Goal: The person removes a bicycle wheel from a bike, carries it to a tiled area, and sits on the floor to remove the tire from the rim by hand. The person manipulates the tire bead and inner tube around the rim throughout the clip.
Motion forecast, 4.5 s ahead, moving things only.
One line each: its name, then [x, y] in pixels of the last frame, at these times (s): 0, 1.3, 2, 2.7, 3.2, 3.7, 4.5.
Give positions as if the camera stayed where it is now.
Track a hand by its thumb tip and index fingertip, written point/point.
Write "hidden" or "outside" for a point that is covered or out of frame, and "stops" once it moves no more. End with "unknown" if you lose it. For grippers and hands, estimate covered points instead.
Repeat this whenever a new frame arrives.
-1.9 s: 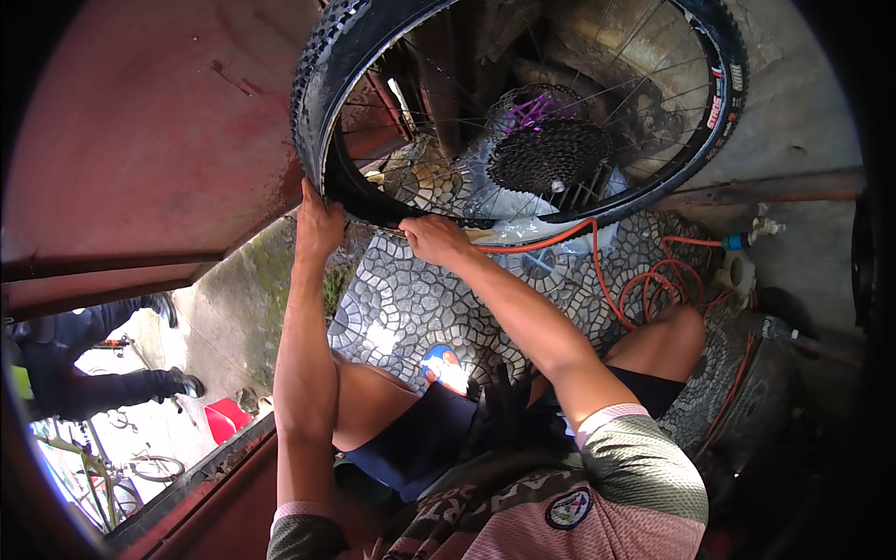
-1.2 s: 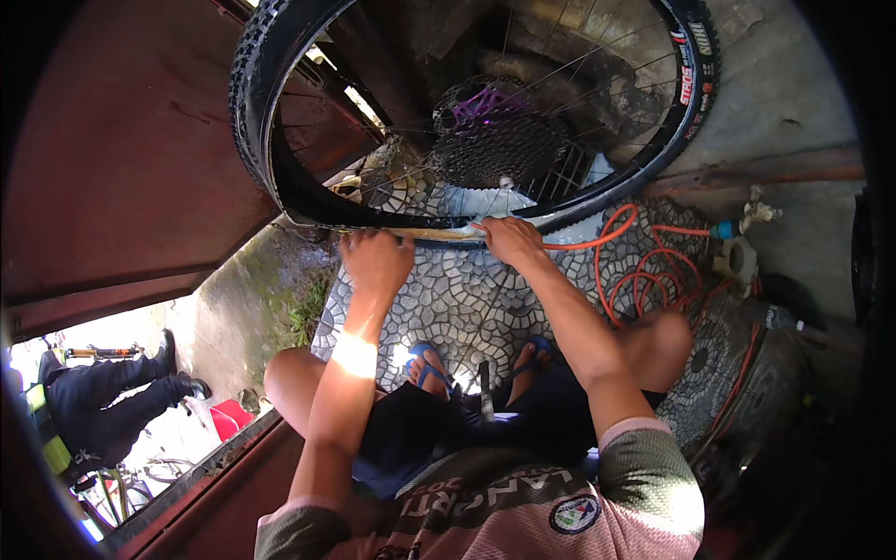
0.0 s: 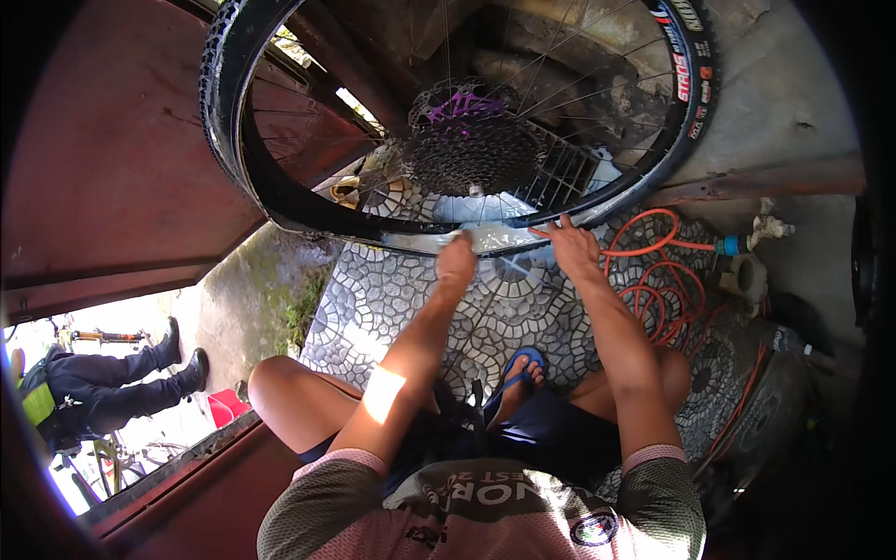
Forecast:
orange water hose: [637, 252] [638, 252] [639, 252] [640, 252] [644, 252] [639, 251] [615, 258]
long beige strip of rim tape: [486, 239] [469, 236] [479, 242] [492, 236] [515, 228] [498, 240] [520, 233]
left hand: [467, 247]/[467, 241] [416, 233]/[410, 235] [433, 249]/[427, 247] [500, 240]/[486, 233] [508, 212]/[506, 208] [461, 217]/[463, 215] [497, 249]/[492, 255]
right hand: [563, 243]/[556, 232] [562, 246]/[553, 237] [559, 244]/[553, 242] [558, 244]/[551, 241] [560, 241]/[554, 239] [547, 246]/[552, 227] [632, 179]/[628, 172]

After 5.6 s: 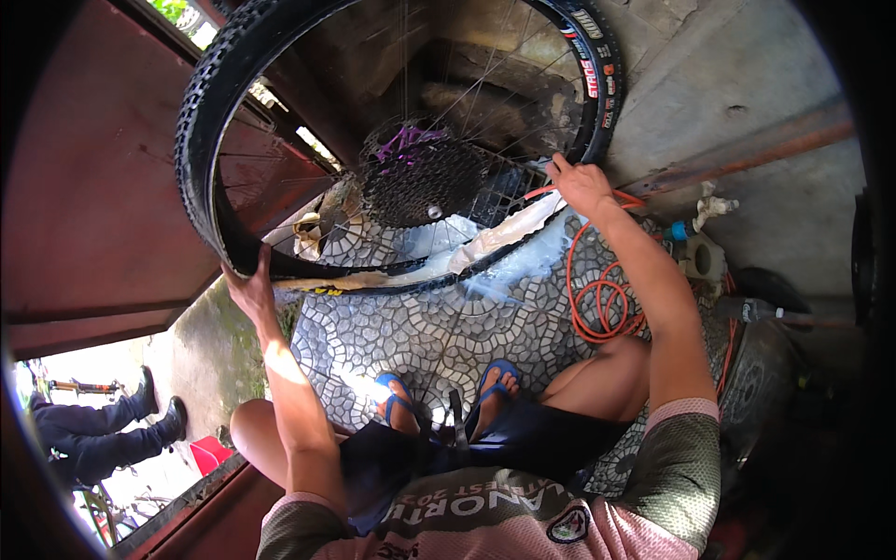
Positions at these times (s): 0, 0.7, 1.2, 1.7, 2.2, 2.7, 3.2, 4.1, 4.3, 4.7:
bicycle wheel with black Maxxis tire and purple hub: [409, 143] [425, 146] [427, 126] [432, 115] stops
orange water hose: [574, 259] [609, 226] [587, 231] [601, 223] [618, 234] [566, 233] [615, 238] [618, 241] [617, 238] [609, 255]
long beige strip of rim tape: [455, 259] [455, 259] [455, 259] [455, 259] [453, 228] [464, 250] [421, 227] [319, 294] [320, 273] [327, 269]
left hand: [268, 249]/[231, 254] [208, 209]/[166, 216] [245, 40]/[201, 16] [281, 83]/[206, 20] [442, 248]/[432, 241] [473, 247]/[464, 233] [451, 222]/[462, 232] [301, 276]/[300, 283] [288, 250]/[273, 245] [342, 284]/[333, 305]
right hand: [565, 182]/[559, 172] [539, 212]/[522, 200] [482, 231]/[472, 222] [502, 210]/[500, 206] [549, 213]/[541, 196] [480, 269]/[468, 240] [531, 233]/[522, 230] [537, 254]/[527, 245] [541, 253]/[531, 246] [519, 287]/[518, 285]

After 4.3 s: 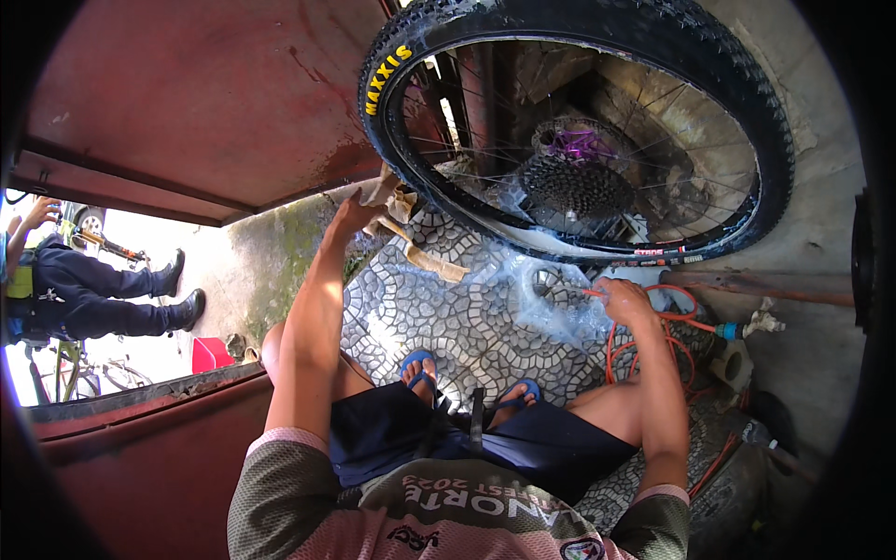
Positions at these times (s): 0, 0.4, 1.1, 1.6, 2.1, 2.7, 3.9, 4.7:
orange water hose: [678, 316] [663, 328] [653, 304] [649, 322] [627, 327] [661, 307] [661, 297] [637, 296]
long beige strip of rim tape: [403, 235] [407, 234] [365, 187] [380, 199] stops
left hand: [385, 203]/[370, 193] [419, 253]/[401, 269] [378, 187]/[361, 184] [473, 235]/[466, 231] [496, 224]/[503, 251] [521, 255]/[520, 244] [526, 270]/[518, 249] [450, 233]/[450, 214]
right hand: [610, 302]/[604, 292] [577, 323]/[575, 320] [582, 301]/[580, 291] [561, 300]/[558, 284] [539, 280]/[540, 273] [576, 275]/[574, 275] [581, 277]/[575, 271] [512, 261]/[506, 244]

